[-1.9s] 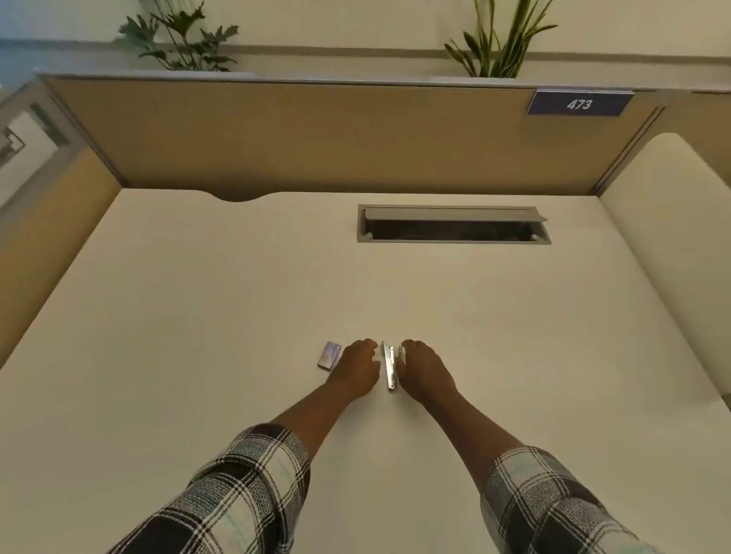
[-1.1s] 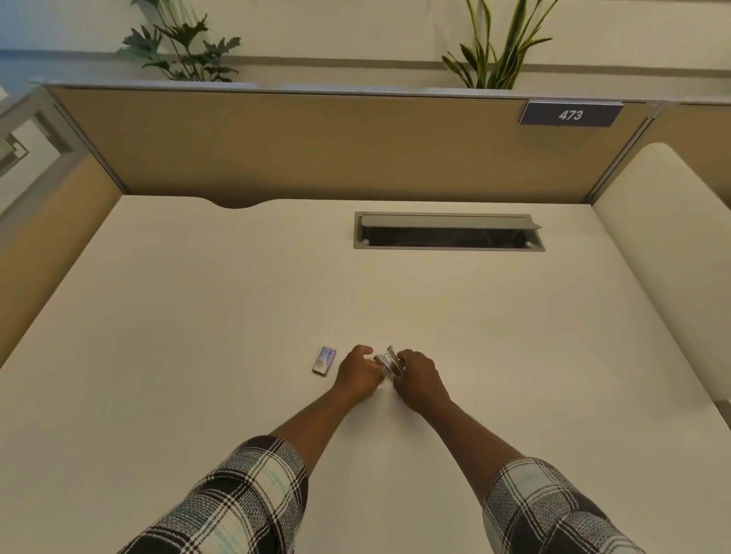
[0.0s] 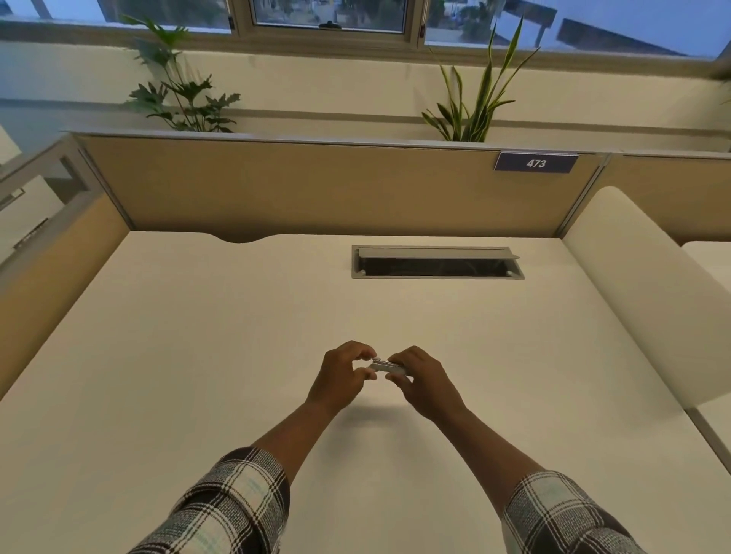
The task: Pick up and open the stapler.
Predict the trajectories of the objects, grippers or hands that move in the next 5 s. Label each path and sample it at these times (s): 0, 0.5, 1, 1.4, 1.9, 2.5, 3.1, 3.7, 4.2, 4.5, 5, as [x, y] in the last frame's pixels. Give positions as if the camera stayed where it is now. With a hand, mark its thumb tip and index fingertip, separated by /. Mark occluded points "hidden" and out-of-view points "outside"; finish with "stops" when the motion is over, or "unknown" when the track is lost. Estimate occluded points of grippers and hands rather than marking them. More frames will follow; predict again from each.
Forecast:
small silver stapler: [387, 367] [388, 368] [389, 367] [383, 359] [382, 362] [384, 370] [384, 357] [382, 362] [378, 356] [378, 354] [372, 351]
left hand: [372, 374]/[374, 355] [364, 377]/[367, 361] [365, 374]/[367, 359] [370, 372]/[369, 348] [373, 371]/[365, 352] [372, 383]/[373, 361] [376, 365]/[377, 346] [374, 359]/[378, 347] [373, 361]/[385, 351] [374, 356]/[385, 347] [329, 355]/[338, 347]
right hand: [389, 374]/[391, 361] [386, 376]/[388, 362] [384, 375]/[388, 360] [392, 363]/[387, 359] [391, 361]/[387, 363] [392, 378]/[392, 368] [377, 376]/[386, 367] [375, 364]/[382, 359] [372, 358]/[383, 362] [379, 360]/[382, 359] [391, 348]/[399, 339]

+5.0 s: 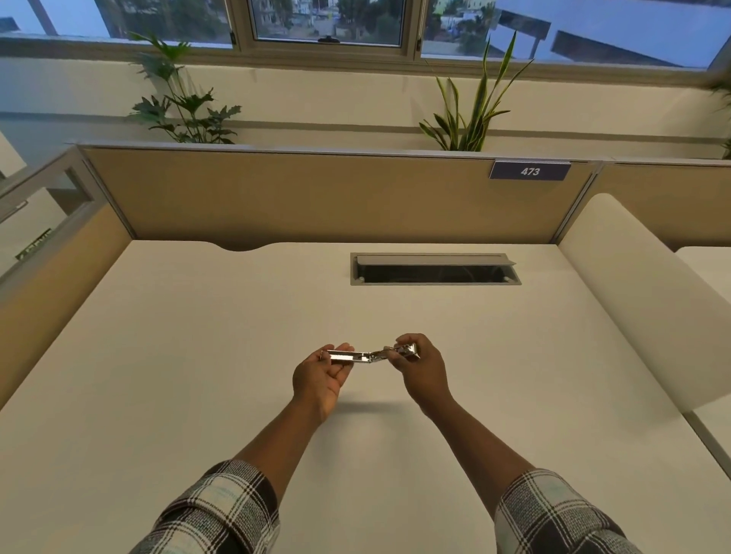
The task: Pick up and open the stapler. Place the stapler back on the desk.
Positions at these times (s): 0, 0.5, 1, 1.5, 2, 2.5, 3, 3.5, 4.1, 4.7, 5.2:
small silver stapler: [370, 356] [379, 371] [370, 394] [372, 397] [374, 403] stops
left hand: [327, 360]/[337, 352] [355, 383]/[367, 381] [378, 363]/[393, 385] [381, 364]/[395, 386] [380, 376]/[399, 388] [382, 379]/[399, 386] [378, 373]/[397, 386] [382, 372]/[399, 387] [383, 372]/[397, 386] [380, 381]/[395, 385] [376, 393]/[393, 385]
right hand: [389, 353]/[397, 344] [400, 354]/[406, 332] [389, 361]/[384, 342] [396, 354]/[386, 342] [395, 358]/[387, 350] [391, 359]/[386, 352] [393, 357]/[387, 351] [400, 360]/[388, 352] [394, 357]/[387, 350] stops

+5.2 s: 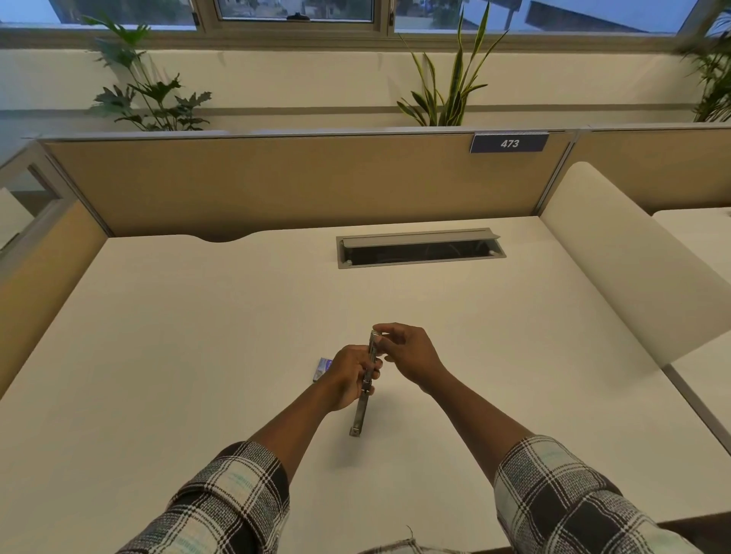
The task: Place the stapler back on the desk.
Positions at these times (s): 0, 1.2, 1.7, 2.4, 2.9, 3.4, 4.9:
small silver stapler: [365, 384] [362, 377] [359, 358] [372, 361] [369, 363] [366, 366] [359, 367]
left hand: [370, 369]/[386, 361] [370, 363]/[382, 370] [363, 360]/[366, 376] [366, 362]/[358, 374] [369, 365]/[369, 372] [369, 361]/[370, 375] [363, 353]/[372, 358]
right hand: [376, 337]/[374, 329] [380, 334]/[377, 327] [374, 344]/[369, 347] [390, 359]/[391, 358] [383, 352]/[380, 350] [387, 348]/[388, 341] [377, 345]/[372, 345]

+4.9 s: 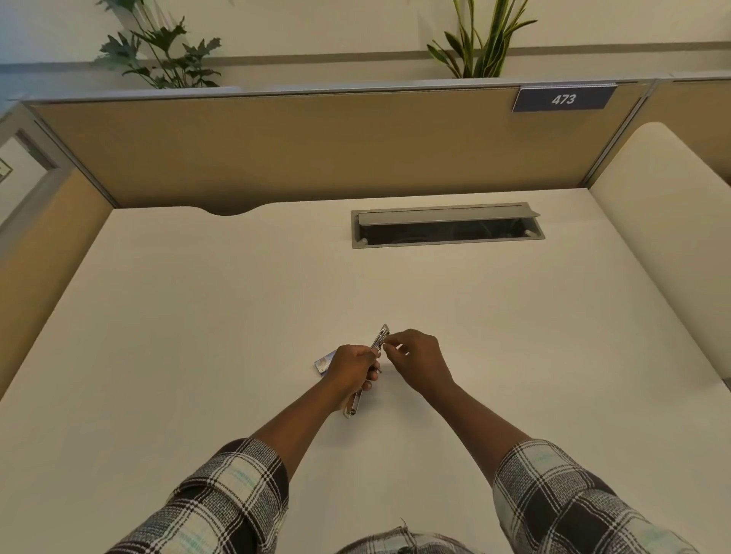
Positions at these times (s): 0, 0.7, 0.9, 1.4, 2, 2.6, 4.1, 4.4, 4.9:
small silver stapler: [369, 368] [369, 368] [370, 361] [368, 361] [368, 370] [364, 387] [385, 383] [391, 378] [385, 360]
left hand: [375, 353]/[384, 359] [377, 352]/[384, 359] [374, 349]/[381, 356] [369, 365]/[377, 363] [371, 371]/[383, 374] [375, 366]/[391, 385] [364, 413]/[391, 399] [373, 402]/[381, 382] [371, 377]/[366, 353]
right hand: [390, 345]/[385, 343] [394, 343]/[387, 349] [395, 344]/[388, 339] [394, 345]/[390, 343] [390, 336]/[387, 340] [394, 341]/[385, 347] [404, 363]/[397, 363] [402, 372]/[396, 369] [394, 380]/[400, 354]

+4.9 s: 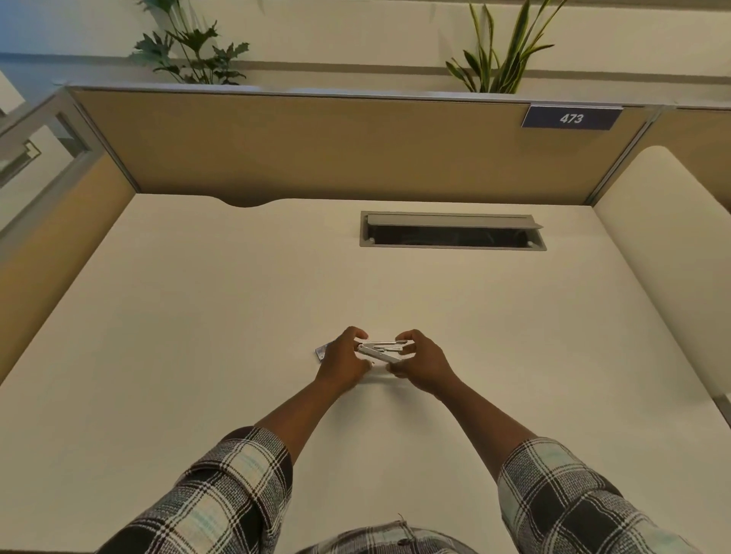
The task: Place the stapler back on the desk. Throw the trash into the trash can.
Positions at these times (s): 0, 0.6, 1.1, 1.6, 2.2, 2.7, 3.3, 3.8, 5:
left hand: [368, 364]/[365, 342] [373, 363]/[370, 361] [360, 364]/[372, 368] [275, 424]/[279, 422] outside outside outside outside outside
right hand: [391, 369]/[397, 346] [394, 365]/[406, 341] [384, 355]/[379, 344] [279, 425]/[275, 419] outside [35, 546]/[19, 515] [11, 523]/outside stops

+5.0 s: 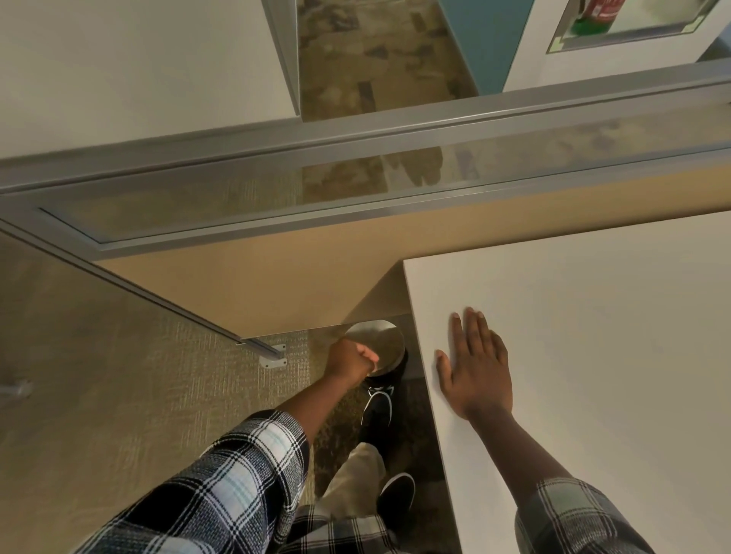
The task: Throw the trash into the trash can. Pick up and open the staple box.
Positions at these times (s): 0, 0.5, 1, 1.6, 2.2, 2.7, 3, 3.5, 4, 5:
left hand: [371, 367]/[376, 362] [376, 370]/[378, 365] [375, 369]/[376, 367] [371, 361]/[371, 358] [374, 356]/[363, 342] [414, 350]/[417, 323] [501, 361]/[506, 335] [656, 485]/[686, 454] outside outside
right hand: [442, 350]/[461, 316] [441, 350]/[459, 314] [441, 350]/[458, 315] [441, 351]/[459, 316] [441, 350]/[461, 315] [486, 374]/[512, 336] [560, 422]/[603, 389] outside outside outside

